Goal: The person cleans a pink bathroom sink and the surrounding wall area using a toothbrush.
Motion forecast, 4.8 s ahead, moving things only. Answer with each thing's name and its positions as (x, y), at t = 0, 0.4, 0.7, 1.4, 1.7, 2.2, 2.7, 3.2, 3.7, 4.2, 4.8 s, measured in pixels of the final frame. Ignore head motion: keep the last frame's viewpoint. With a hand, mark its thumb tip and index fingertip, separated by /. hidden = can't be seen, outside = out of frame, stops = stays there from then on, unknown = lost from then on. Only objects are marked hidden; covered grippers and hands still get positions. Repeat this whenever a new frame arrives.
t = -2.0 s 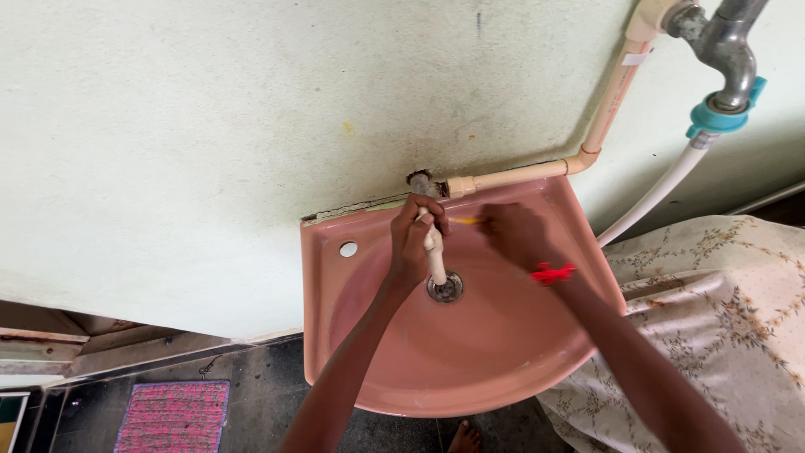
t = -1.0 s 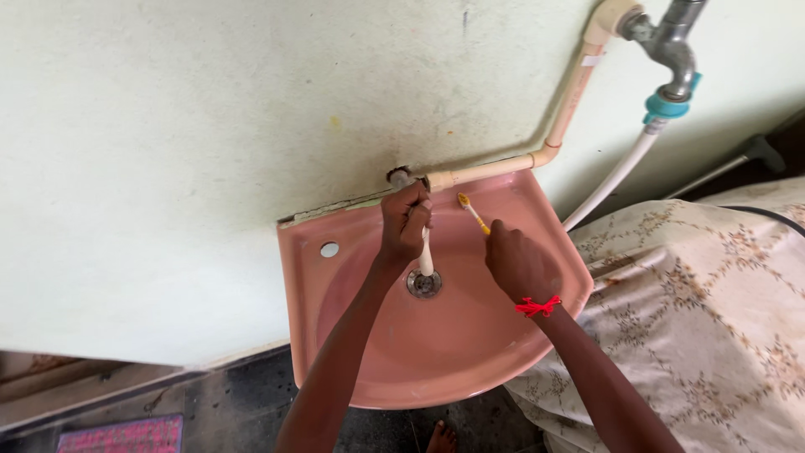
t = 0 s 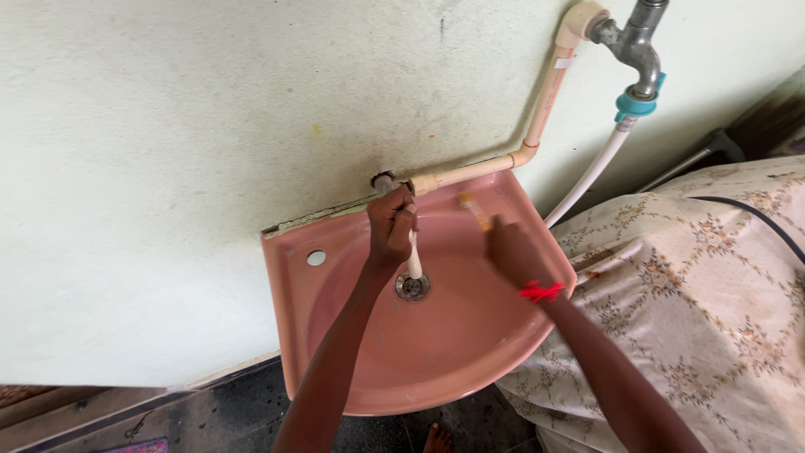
yellow and white toothbrush: (484, 223) (493, 219) (505, 212) (488, 204) (473, 204) (483, 205) (494, 211) (469, 213) (500, 212) (504, 234) (503, 213)
right hand: (497, 237)/(505, 236) (494, 231)/(505, 233) (502, 223)/(512, 226) (475, 215)/(478, 221) (462, 225)/(466, 222) (479, 225)/(481, 223) (490, 224)/(491, 223) (478, 230)/(478, 225) (498, 235)/(498, 234) (505, 251)/(504, 247) (507, 235)/(506, 228)

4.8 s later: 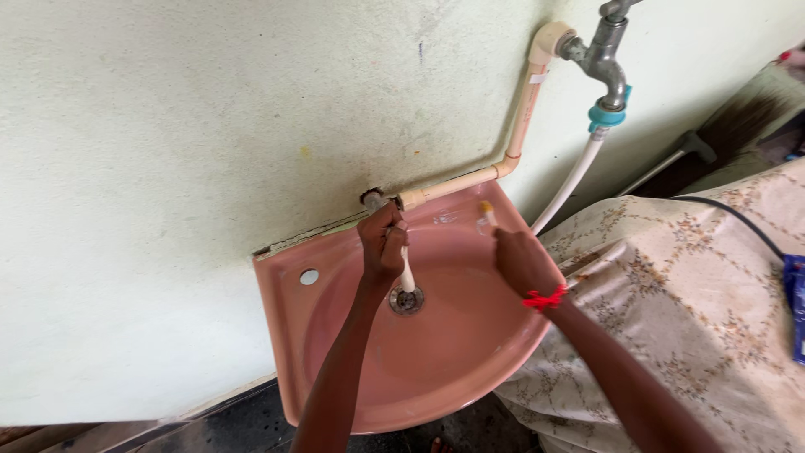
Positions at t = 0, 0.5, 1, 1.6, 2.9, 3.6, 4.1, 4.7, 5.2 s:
yellow and white toothbrush: (493, 225) (468, 238) (501, 224) (516, 230) (559, 271) (548, 258) (506, 206) (508, 209) (563, 278)
right hand: (499, 247)/(496, 239) (487, 249)/(485, 244) (499, 243)/(497, 236) (530, 252)/(527, 244) (583, 297)/(565, 268) (567, 278)/(555, 262) (523, 230)/(519, 219) (530, 231)/(523, 222) (584, 300)/(572, 282)

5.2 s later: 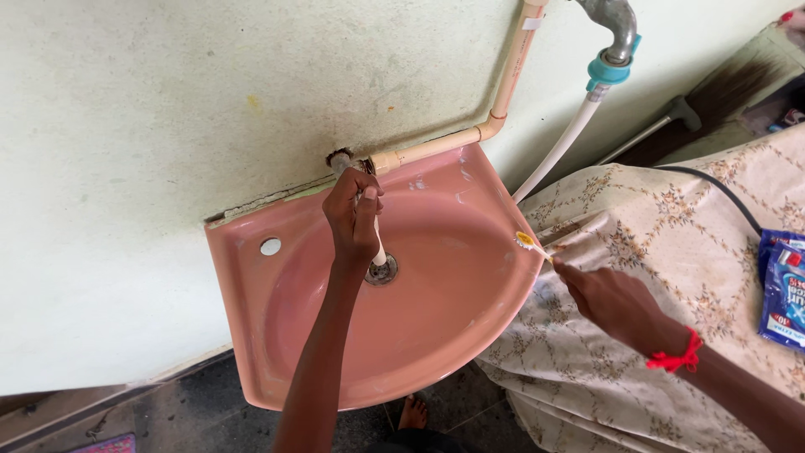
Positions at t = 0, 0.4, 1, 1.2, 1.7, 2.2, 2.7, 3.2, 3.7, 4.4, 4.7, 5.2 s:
yellow and white toothbrush: (546, 255) (540, 241) (527, 229) (562, 279) (534, 226) (557, 262) (530, 330) (528, 336) (565, 271) (531, 294) (523, 320) (522, 320)
left hand: (370, 189)/(372, 203) (375, 189)/(373, 206) (378, 191)/(374, 207) (376, 190)/(374, 206) (383, 192)/(380, 205) (381, 192)/(378, 208) (378, 188)/(376, 205) (376, 191)/(373, 208) (380, 189)/(377, 208) (376, 200)/(373, 204) (431, 293)/(432, 272) (449, 336)/(454, 306)
right hand: (566, 280)/(555, 260) (562, 267)/(546, 247) (549, 253)/(537, 236) (585, 311)/(568, 278) (548, 242)/(539, 231) (570, 286)/(560, 274) (548, 356)/(535, 339) (547, 359)/(532, 343) (583, 300)/(574, 283) (516, 321)/(523, 301) (504, 346)/(516, 328) (494, 353)/(516, 330)

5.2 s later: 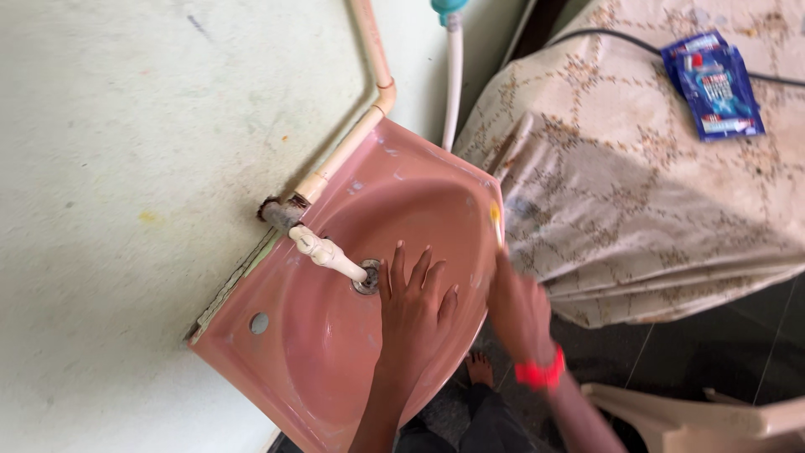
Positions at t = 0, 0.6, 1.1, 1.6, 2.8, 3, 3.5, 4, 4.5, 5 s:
yellow and white toothbrush: (501, 239) (507, 215) (502, 228) (513, 255) (509, 243) (510, 249) (513, 263) (495, 315) (503, 302) (525, 252)
left hand: (450, 292)/(439, 263) (451, 284)/(436, 258) (448, 285)/(434, 260) (444, 289)/(426, 260) (444, 295)/(427, 259) (442, 296)/(425, 259) (412, 276)/(395, 259) (428, 288)/(359, 260) (355, 223)/(342, 227) (368, 224)/(338, 262)
right hand: (495, 281)/(501, 250) (510, 252)/(508, 236) (505, 265)/(504, 250) (514, 285)/(510, 270) (509, 273)/(510, 258) (511, 281)/(511, 266) (518, 292)/(515, 276) (519, 336)/(512, 319) (530, 328)/(517, 312) (544, 293)/(528, 271)

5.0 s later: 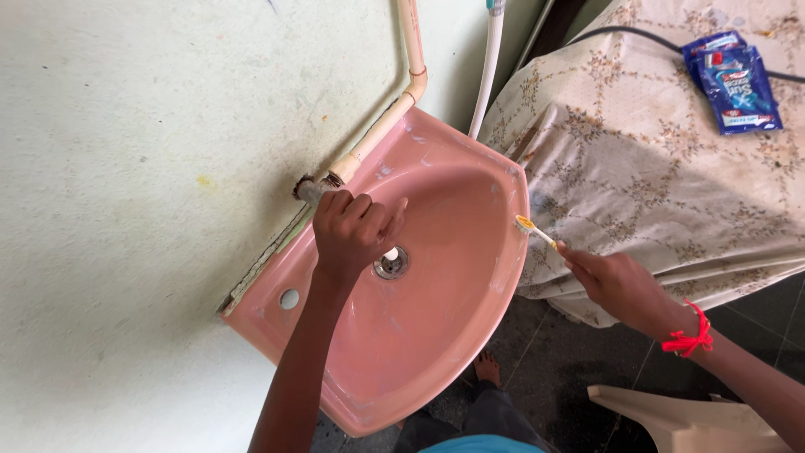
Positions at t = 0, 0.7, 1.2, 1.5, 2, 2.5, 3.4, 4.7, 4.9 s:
yellow and white toothbrush: (551, 242) (516, 294) (520, 255) (501, 296) (499, 275) (466, 318) (404, 361) (418, 351) (470, 316)
left hand: (400, 199)/(370, 234) (400, 198)/(366, 229) (394, 206)/(365, 226) (426, 274)/(380, 248) (445, 376)/(356, 434) (463, 354)/(369, 424) (437, 367)/(364, 406) (412, 373)/(357, 402) (413, 373)/(360, 401)
right hand: (568, 282)/(553, 261) (559, 316)/(536, 295) (561, 250)/(528, 255) (527, 283)/(511, 289) (534, 269)/(506, 276) (504, 311)/(471, 314) (452, 345)/(422, 345) (469, 336)/(441, 338) (505, 311)/(474, 312)

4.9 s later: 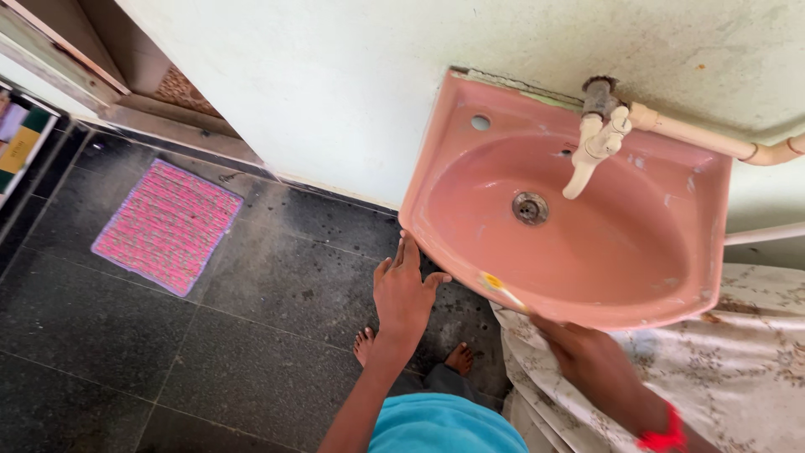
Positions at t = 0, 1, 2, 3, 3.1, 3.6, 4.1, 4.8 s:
yellow and white toothbrush: (521, 305) (590, 329) (540, 308) (531, 304) (541, 338) (648, 335) (591, 311) (634, 300)
left hand: (443, 272)/(403, 235) (449, 285)/(397, 242) (466, 291)/(406, 247) (440, 246)/(420, 231) (465, 232)/(447, 206) (655, 163)/(629, 149) (657, 139)/(619, 143) (662, 138)/(621, 144)
right hand: (542, 337)/(527, 307) (613, 364)/(590, 333) (571, 339)/(557, 311) (548, 351)/(549, 325) (549, 375)/(550, 348) (648, 374)/(644, 348) (614, 325)/(599, 310) (641, 315)/(624, 304)

